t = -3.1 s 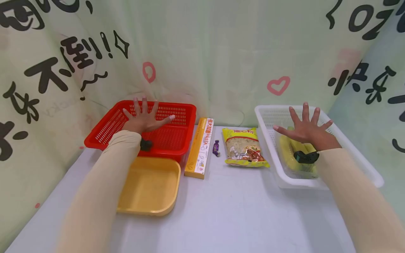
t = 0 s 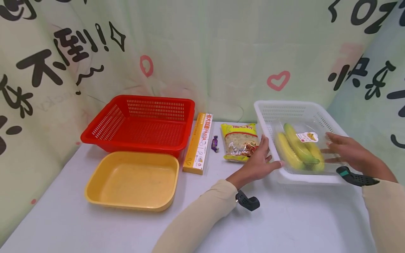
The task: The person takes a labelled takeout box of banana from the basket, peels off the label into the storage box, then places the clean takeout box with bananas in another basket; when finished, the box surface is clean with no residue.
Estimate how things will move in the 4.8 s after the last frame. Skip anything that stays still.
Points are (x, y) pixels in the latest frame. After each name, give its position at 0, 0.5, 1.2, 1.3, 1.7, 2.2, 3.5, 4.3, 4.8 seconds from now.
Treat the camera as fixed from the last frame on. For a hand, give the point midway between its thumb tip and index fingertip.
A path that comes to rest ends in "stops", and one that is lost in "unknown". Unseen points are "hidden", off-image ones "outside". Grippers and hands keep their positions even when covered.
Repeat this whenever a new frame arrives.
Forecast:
clear plastic takeout box of bananas: (305, 146) (304, 143) (303, 138) (302, 138) (302, 135) (301, 132) (266, 150) (247, 166) (240, 178)
white banana sticker label: (307, 137) (308, 132) (310, 124) (309, 122) (310, 120) (307, 116) (266, 133) (245, 152) (238, 165)
left hand: (278, 146) (279, 147) (281, 148) (283, 148) (282, 147) (280, 148) (232, 125) (220, 146) (214, 159)

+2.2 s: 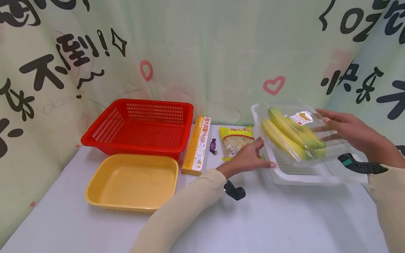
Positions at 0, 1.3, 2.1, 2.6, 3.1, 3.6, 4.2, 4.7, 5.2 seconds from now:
clear plastic takeout box of bananas: (296, 134) (263, 151) (245, 165) (238, 177) (231, 194) (226, 204) stops
white banana sticker label: (301, 118) (263, 134) (243, 153) (237, 166) (228, 182) (223, 193) stops
left hand: (276, 149) (230, 127) (218, 147) (213, 160) (205, 178) (200, 193) (201, 197) stops
right hand: (318, 114) (277, 123) (254, 135) (245, 146) (235, 159) (229, 169) (228, 171) (228, 170) (239, 160)

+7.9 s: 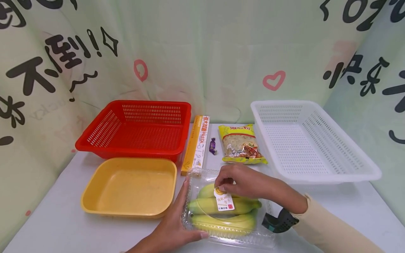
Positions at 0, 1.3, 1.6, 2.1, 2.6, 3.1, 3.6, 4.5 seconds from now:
right hand: (224, 187) (229, 184) (230, 183) (235, 185) (232, 185) (229, 183) (233, 184) (236, 183)

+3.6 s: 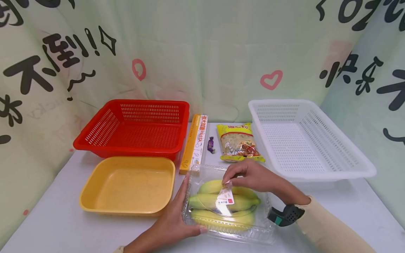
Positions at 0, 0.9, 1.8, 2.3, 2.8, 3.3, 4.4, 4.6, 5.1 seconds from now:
white banana sticker label: (225, 195) (228, 195) (229, 195) (229, 195) (230, 194) hidden (240, 164) (234, 164) (219, 169)
left hand: (203, 196) (203, 197) (203, 197) (202, 196) (202, 196) (199, 197) (202, 200) (202, 201) (194, 199)

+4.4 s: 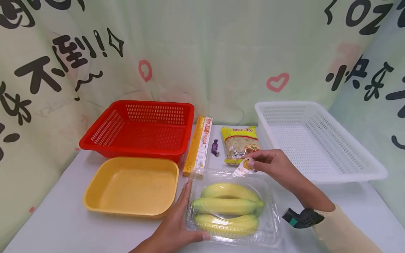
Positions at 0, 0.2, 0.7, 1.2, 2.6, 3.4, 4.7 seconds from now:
white banana sticker label: (244, 168) (238, 167) (223, 172) (207, 174) (166, 177) (163, 181) (166, 190)
left hand: (205, 203) (205, 204) (198, 202) (164, 187) (116, 184) (118, 187) (120, 185)
right hand: (250, 161) (244, 160) (231, 164) (215, 166) (178, 168) (174, 175) (185, 164)

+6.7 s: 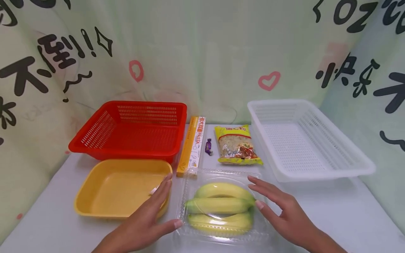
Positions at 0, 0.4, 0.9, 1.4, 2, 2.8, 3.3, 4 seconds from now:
clear plastic takeout box of bananas: (221, 207) (221, 207) (221, 207) (222, 205) (221, 199) (215, 185) (207, 170) (196, 153)
left hand: (185, 196) (191, 201) (195, 203) (197, 203) (197, 199) (189, 184) (181, 170) (168, 151)
right hand: (256, 195) (262, 196) (266, 208) (265, 205) (263, 198) (256, 182) (252, 170) (237, 151)

